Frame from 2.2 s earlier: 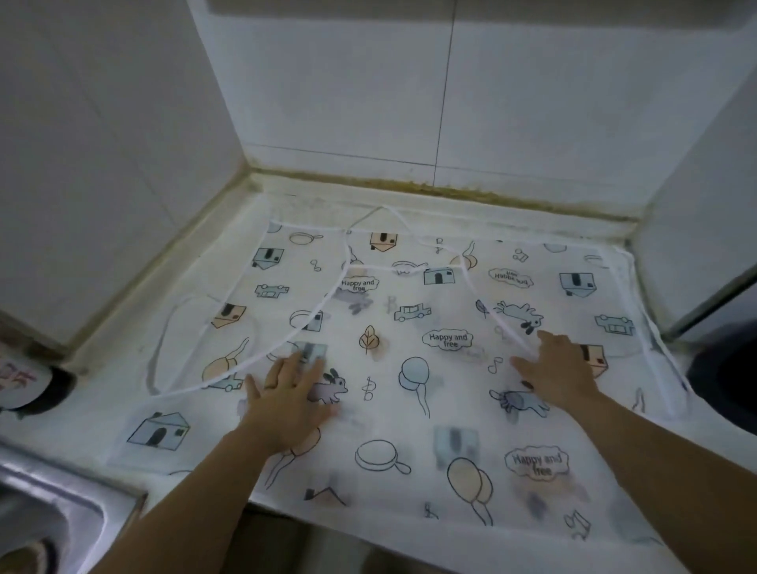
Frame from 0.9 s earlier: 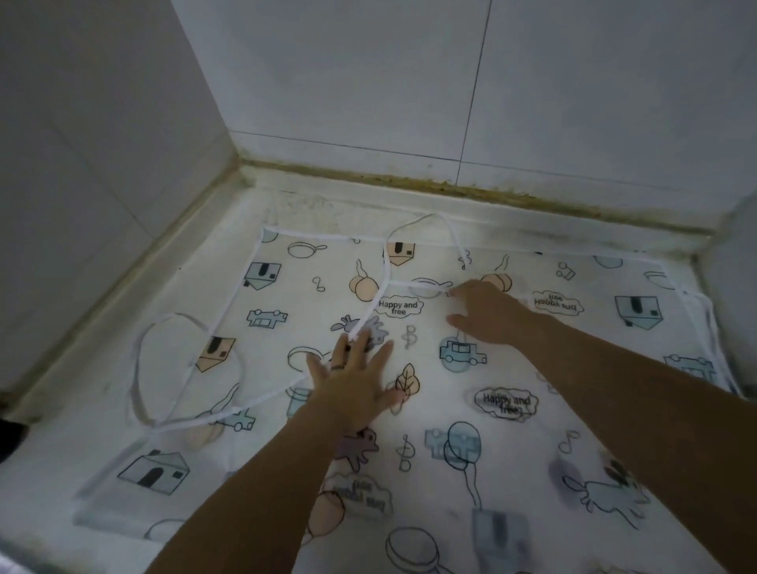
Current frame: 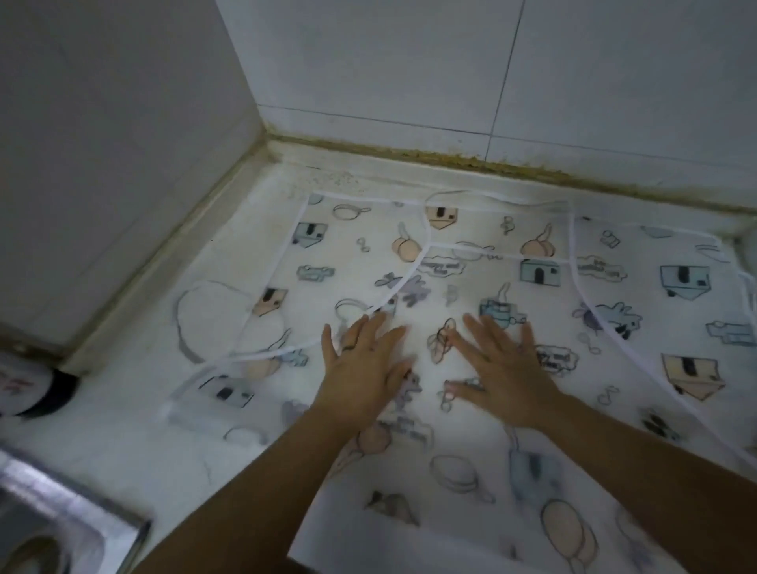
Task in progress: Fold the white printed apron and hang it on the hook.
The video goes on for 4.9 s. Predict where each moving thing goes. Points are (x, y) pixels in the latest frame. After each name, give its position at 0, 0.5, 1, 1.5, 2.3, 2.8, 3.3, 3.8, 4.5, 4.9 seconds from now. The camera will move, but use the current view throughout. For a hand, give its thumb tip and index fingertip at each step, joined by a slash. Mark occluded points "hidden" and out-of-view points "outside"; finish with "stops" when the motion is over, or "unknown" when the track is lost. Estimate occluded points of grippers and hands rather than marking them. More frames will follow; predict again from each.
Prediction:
white printed apron: (485, 361) (471, 375) (468, 367) (405, 382) (418, 389) (441, 394) (435, 388) (440, 506) (403, 430) (402, 447)
left hand: (410, 359)/(402, 323) (185, 406)/(143, 411) (185, 412)/(204, 418) (229, 419)/(217, 382) (468, 498)/(451, 428) (483, 545)/(464, 463) (275, 507)/(295, 440) outside/(192, 538) (369, 506)/(367, 469) (383, 536)/(369, 538)
right hand: (448, 381)/(451, 325) (372, 485)/(374, 389) (371, 473)/(388, 423) (373, 474)/(397, 388) outside/(690, 492) outside/(520, 512) (602, 527)/(548, 458) outside (586, 506)/(603, 511) (484, 464)/(423, 415)

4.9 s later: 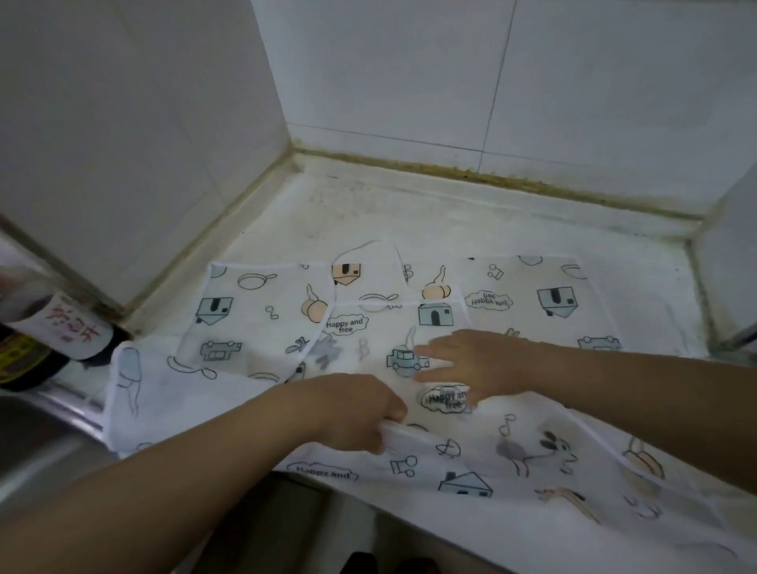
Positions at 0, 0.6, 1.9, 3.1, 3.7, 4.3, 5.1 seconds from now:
white printed apron: (402, 385) (408, 393) (404, 369) (391, 357) (407, 360) (413, 356) (388, 354)
left hand: (387, 438)/(378, 431) (376, 358)/(375, 345) (393, 322)/(383, 305) (352, 270)/(355, 274) (414, 321)/(403, 291) (419, 327)/(413, 309) (451, 371)/(441, 334)
right hand: (470, 408)/(419, 370) (452, 372)/(434, 371) (404, 294)/(426, 308) (439, 295)/(454, 294) (435, 314)/(445, 293) (474, 351)/(491, 328) (660, 446)/(701, 443)

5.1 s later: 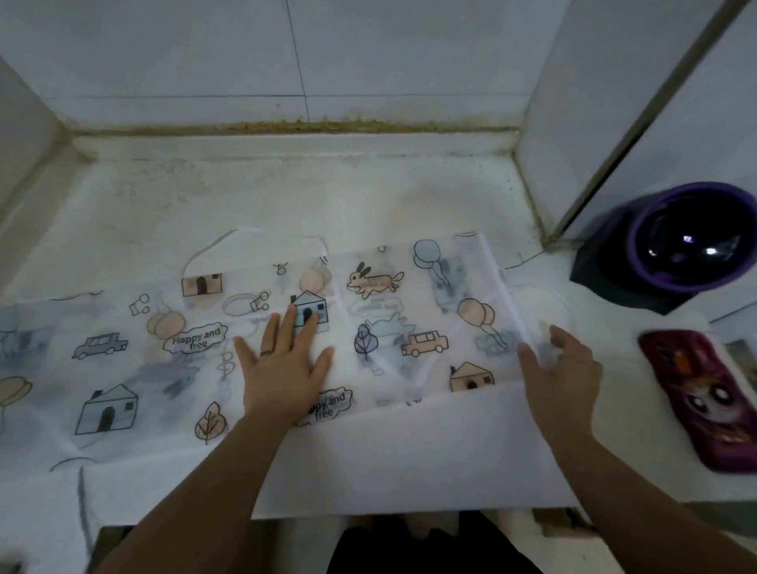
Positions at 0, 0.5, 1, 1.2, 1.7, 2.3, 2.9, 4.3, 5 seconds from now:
white printed apron: (254, 349) (257, 347) (343, 355) (344, 358) (325, 360) (317, 366) (319, 370) (311, 374) (330, 374)
left hand: (328, 343)/(313, 307) (334, 343)/(319, 306) (383, 347)/(386, 316) (282, 370)/(274, 336) (186, 406)/(185, 373) (59, 438)/(37, 412) outside (36, 412)/outside (61, 388)/(65, 379)
right hand: (522, 344)/(550, 330) (541, 334)/(543, 350) (402, 366)/(400, 338) (408, 376)/(415, 353) (328, 381)/(341, 328) (315, 404)/(321, 344) (337, 396)/(353, 379) (322, 382)/(326, 348) (308, 362)/(300, 311)

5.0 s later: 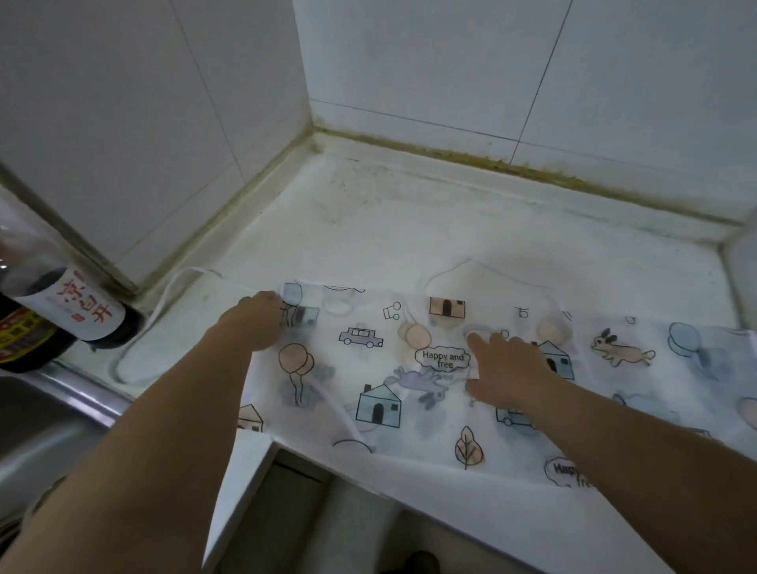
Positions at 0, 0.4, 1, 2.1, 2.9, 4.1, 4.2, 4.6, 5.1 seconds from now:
white printed apron: (479, 396) (477, 397) (490, 389) (492, 422) (486, 403) (460, 376) stops
left hand: (267, 317)/(268, 311) (231, 321)/(200, 303) (422, 464)/(438, 401) (358, 393)/(344, 399) (370, 335)/(362, 330) (457, 377)/(457, 347) (463, 378)/(460, 344) (470, 384)/(463, 336) (466, 386)/(466, 336)
right hand: (463, 376)/(465, 328) (463, 371)/(465, 326) (537, 505)/(514, 434) (628, 454)/(630, 445) (618, 401)/(612, 395) (664, 395)/(702, 421) (684, 394)/(692, 399) outside outside

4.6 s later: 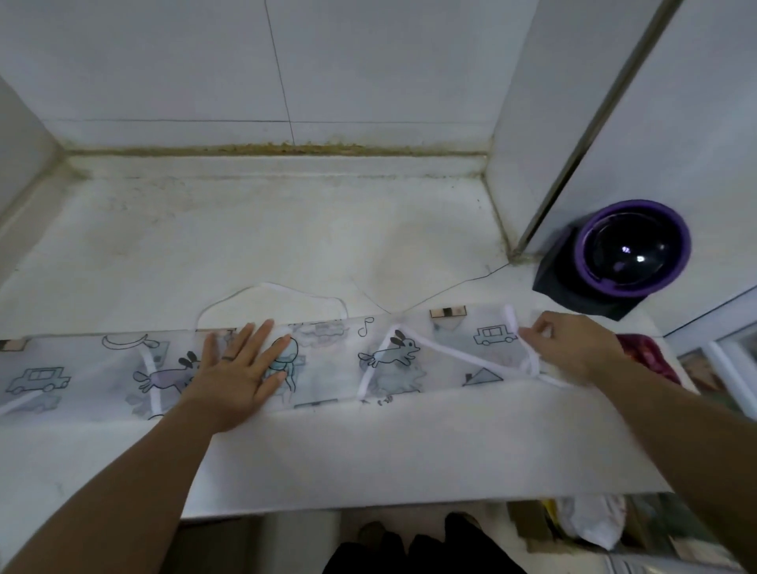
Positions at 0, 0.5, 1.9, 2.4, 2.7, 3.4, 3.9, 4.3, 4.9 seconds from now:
white printed apron: (284, 369) (277, 367) (313, 379) (318, 368) (318, 381) (315, 369) (323, 372) (324, 373) (332, 370)
left hand: (277, 373)/(279, 326) (277, 375)/(279, 326) (252, 402)/(256, 376) (255, 414)/(273, 370) (235, 402)/(219, 425) (178, 357)/(175, 347) (337, 374)/(329, 350) (354, 389)/(335, 339) (346, 387)/(330, 341)
right hand: (521, 329)/(536, 341) (637, 322)/(611, 346) (416, 365)/(444, 319) (407, 406)/(384, 377) (415, 357)/(410, 367) (407, 346)/(420, 350) (420, 332)/(456, 328) (498, 298)/(510, 309) (399, 366)/(365, 361)

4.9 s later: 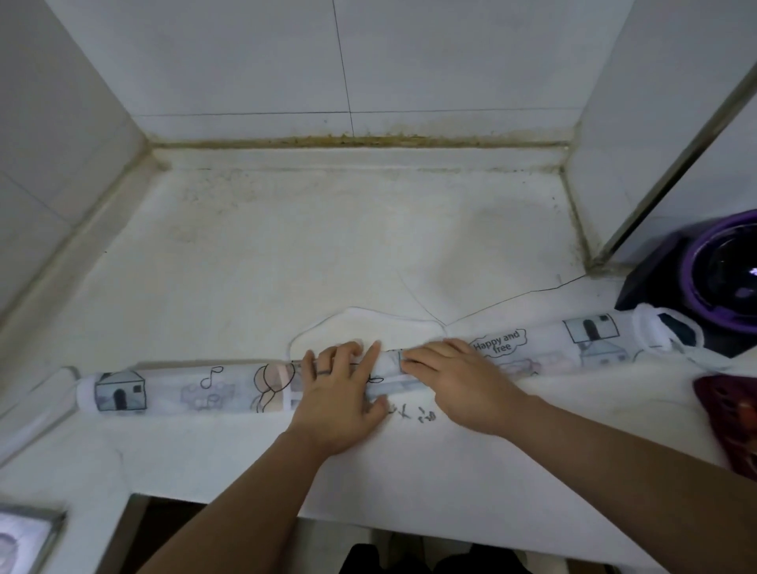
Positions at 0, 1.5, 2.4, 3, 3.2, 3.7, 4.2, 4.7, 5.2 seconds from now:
white printed apron: (373, 376) (558, 132) hidden outside outside (481, 5) outside outside outside
left hand: (385, 397)/(373, 345) (318, 204)/(408, 210) unknown
right hand: (444, 382)/(408, 371) (671, 131)/(647, 145) unknown

